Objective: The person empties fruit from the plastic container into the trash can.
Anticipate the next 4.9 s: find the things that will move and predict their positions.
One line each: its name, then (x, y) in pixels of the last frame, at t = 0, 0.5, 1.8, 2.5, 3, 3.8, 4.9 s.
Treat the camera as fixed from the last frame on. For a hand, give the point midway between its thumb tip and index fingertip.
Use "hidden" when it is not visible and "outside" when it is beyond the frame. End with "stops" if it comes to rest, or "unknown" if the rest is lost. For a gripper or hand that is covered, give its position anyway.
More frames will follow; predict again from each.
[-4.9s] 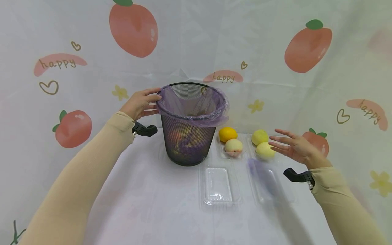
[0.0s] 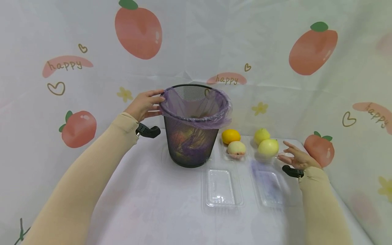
clear plastic container: (267, 147) (270, 139) (267, 109) (256, 88) (248, 82) (238, 78) (230, 76)
pale yellow pear: (268, 148) (271, 141) (264, 112) (253, 92) (245, 86) (236, 84) (230, 83)
yellow-green pear: (262, 137) (266, 128) (260, 97) (250, 73) (243, 67) (235, 64) (227, 63)
right hand: (283, 145) (288, 142) (286, 108) (274, 83) (264, 73) (252, 69) (243, 67)

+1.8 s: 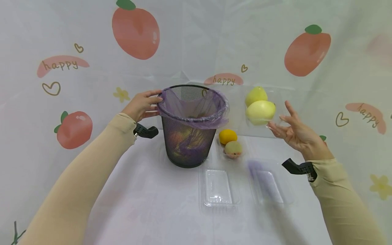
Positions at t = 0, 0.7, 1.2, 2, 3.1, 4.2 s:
clear plastic container: (264, 109) (253, 89) (245, 82) (236, 79) (228, 77) (231, 70)
pale yellow pear: (261, 112) (250, 92) (242, 86) (234, 84) (228, 84) hidden
yellow-green pear: (257, 97) (247, 74) (241, 68) (233, 65) (225, 64) hidden
right hand: (282, 108) (271, 84) (261, 74) (249, 70) (241, 68) (244, 59)

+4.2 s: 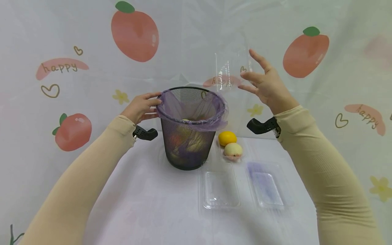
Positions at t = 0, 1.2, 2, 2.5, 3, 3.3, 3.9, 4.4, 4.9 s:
clear plastic container: (230, 71) (269, 100) (267, 137) (262, 144) (261, 146) (262, 147) stops
right hand: (244, 60) (289, 105) (288, 137) (280, 141) (281, 148) (282, 151) (282, 155) (284, 155) unknown

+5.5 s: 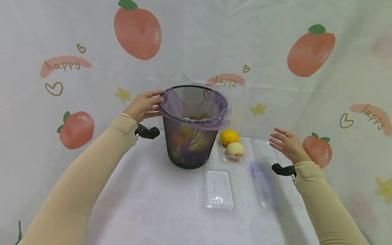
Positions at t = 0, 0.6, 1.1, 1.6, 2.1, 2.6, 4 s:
right hand: (272, 131) (252, 143) (249, 147) (247, 149) (245, 151) (244, 148) unknown

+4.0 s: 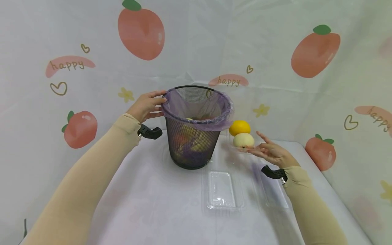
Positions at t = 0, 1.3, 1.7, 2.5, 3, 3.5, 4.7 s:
clear plastic container: hidden (262, 112) (261, 98) (250, 84) (246, 81) (241, 79) (231, 76)
bright yellow lemon: hidden (261, 101) (260, 85) (250, 71) (246, 69) (242, 67) (231, 66)
pale pink peach: hidden (261, 116) (257, 103) (243, 91) (240, 90) (237, 89) (231, 89)

